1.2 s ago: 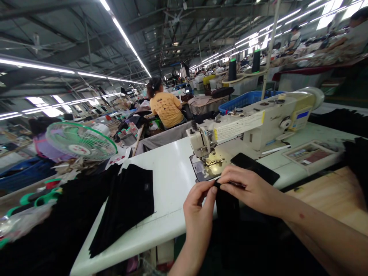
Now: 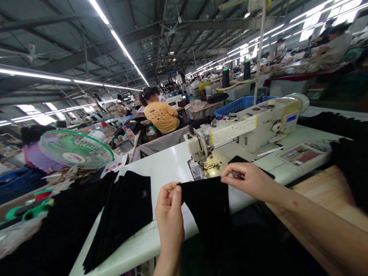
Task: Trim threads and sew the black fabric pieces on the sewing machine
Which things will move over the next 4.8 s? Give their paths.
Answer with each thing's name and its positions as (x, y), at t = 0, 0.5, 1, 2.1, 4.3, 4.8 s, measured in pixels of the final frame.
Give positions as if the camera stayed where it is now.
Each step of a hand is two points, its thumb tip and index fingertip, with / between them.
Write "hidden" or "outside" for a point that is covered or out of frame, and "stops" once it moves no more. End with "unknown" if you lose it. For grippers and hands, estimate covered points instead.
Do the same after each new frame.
black fabric piece: (208, 211) (219, 214) (215, 211) (219, 193) (201, 192) (205, 198)
small dark thread snips: (236, 176) (220, 183) (219, 179) (234, 163) (232, 172) (224, 175)
left hand: (181, 185)/(179, 186) (196, 186)/(201, 178) (199, 176)/(200, 181) (197, 173)/(192, 167) unknown
right hand: (222, 179)/(224, 183) (212, 186)/(209, 185) (209, 188)/(213, 190) (218, 164)/(218, 165) (217, 179)/(214, 180) (208, 186)/(208, 191)

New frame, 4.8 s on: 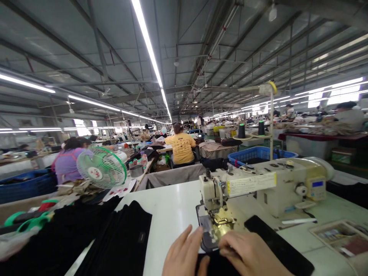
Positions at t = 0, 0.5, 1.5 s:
black fabric piece: (220, 266) outside outside
small dark thread snips: (245, 237) (235, 237) hidden
right hand: (225, 248)/(224, 255) (225, 243)/(222, 239) (227, 246)/(217, 238)

